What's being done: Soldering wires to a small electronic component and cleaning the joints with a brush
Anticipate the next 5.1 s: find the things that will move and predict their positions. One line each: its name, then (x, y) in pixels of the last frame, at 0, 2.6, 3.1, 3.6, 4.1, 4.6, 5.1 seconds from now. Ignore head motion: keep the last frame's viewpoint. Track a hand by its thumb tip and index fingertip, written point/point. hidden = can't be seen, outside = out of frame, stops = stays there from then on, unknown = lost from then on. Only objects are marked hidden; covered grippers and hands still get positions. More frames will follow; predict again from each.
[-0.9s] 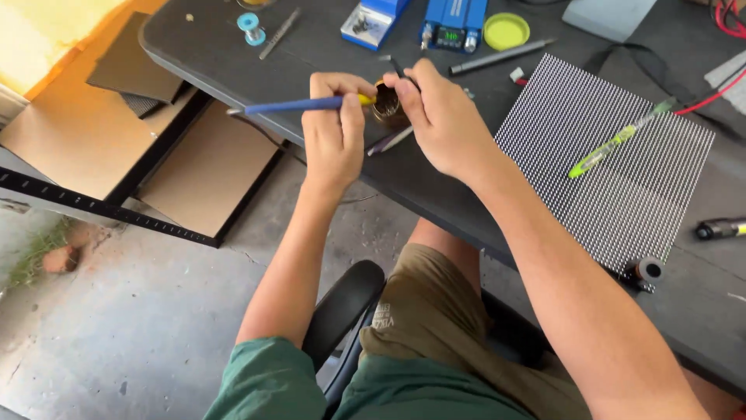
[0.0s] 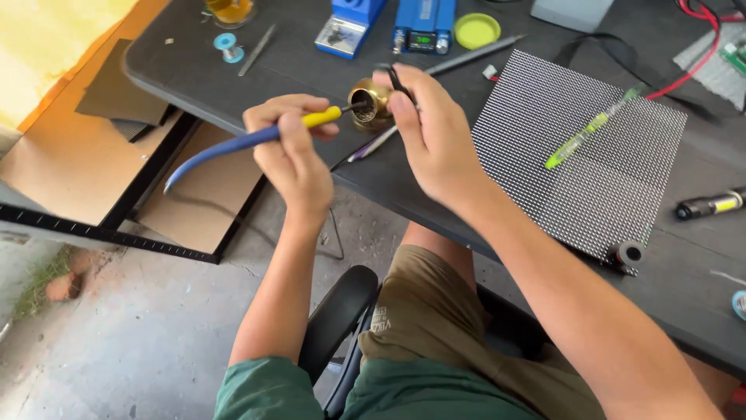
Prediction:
blue and yellow soldering iron: (301, 123) (597, 167) (610, 178) (618, 184) (621, 187) stops
black tweezers: (400, 84) hidden (659, 257) (701, 242) (698, 233) (688, 233) (697, 229)
small black magnifier loupe: (627, 255) (627, 255) (627, 255) (656, 232) (660, 228) (652, 227) (653, 225)
left hand: (288, 112)/(301, 114) (599, 190)/(607, 169) (614, 204)/(620, 180) (623, 206)/(631, 188) (625, 209)/(636, 190) (628, 212)/(638, 194) (630, 211)/(640, 194)
right hand: (400, 99)/(382, 85) (682, 411)/(620, 375) (613, 258)/(630, 226) (657, 233)/(667, 211) (666, 224)/(677, 202) (662, 224)/(672, 200) (666, 220)/(679, 202)

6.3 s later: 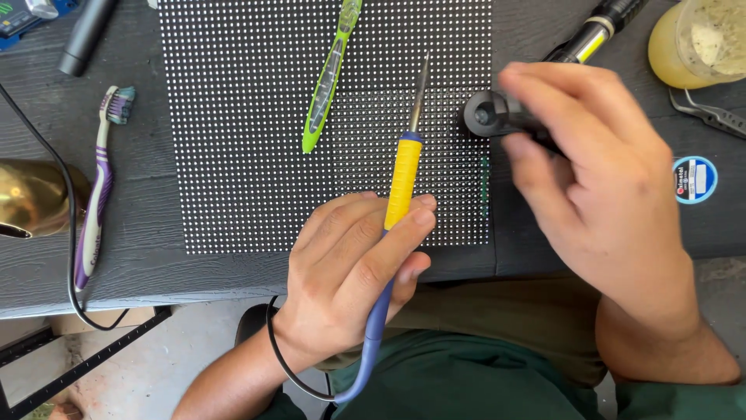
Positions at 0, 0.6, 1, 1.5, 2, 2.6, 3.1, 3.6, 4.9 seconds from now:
blue and yellow soldering iron: (396, 224) (411, 210) (376, 204) (359, 219) (455, 327) (594, 357) outside outside outside
black tweezers: (534, 125) (610, 213) (724, 209) outside hidden hidden hidden outside (683, 208)
small black magnifier loupe: (485, 114) (474, 129) stops
jar of yellow flux paste: (699, 42) (699, 42) (699, 42) (699, 42) (699, 42) (699, 42) (699, 42) (699, 42) (570, 172)
left hand: (419, 262)/(425, 217) (428, 277)/(421, 216) (395, 256)/(366, 189) (378, 254)/(354, 209) (460, 353)/(462, 343) (563, 419)/(596, 418) outside/(527, 412) unknown
right hand: (520, 132)/(513, 80) (590, 227)/(602, 185) (710, 207)/(712, 191) outside (661, 334)/(630, 316) (547, 366)/(555, 337) outside outside outside

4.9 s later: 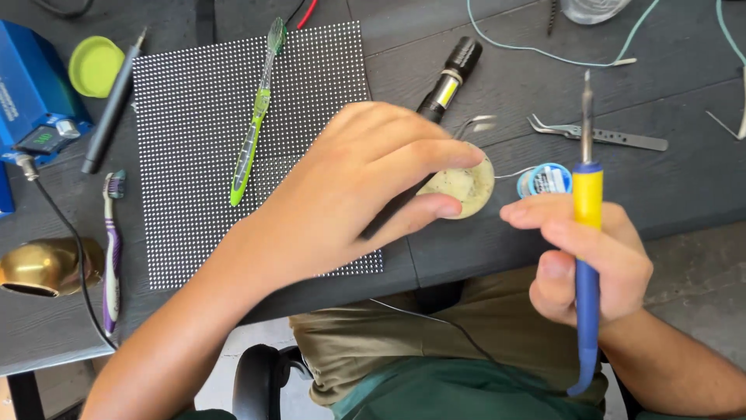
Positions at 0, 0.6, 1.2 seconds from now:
blue and yellow soldering iron: (587, 233) (547, 202) (532, 199)
left hand: (451, 209)/(472, 163) (441, 193)/(453, 165) (418, 186)/(447, 174)
right hand: (558, 255)/(557, 225) (528, 217)/(525, 190) (513, 212)/(514, 185)

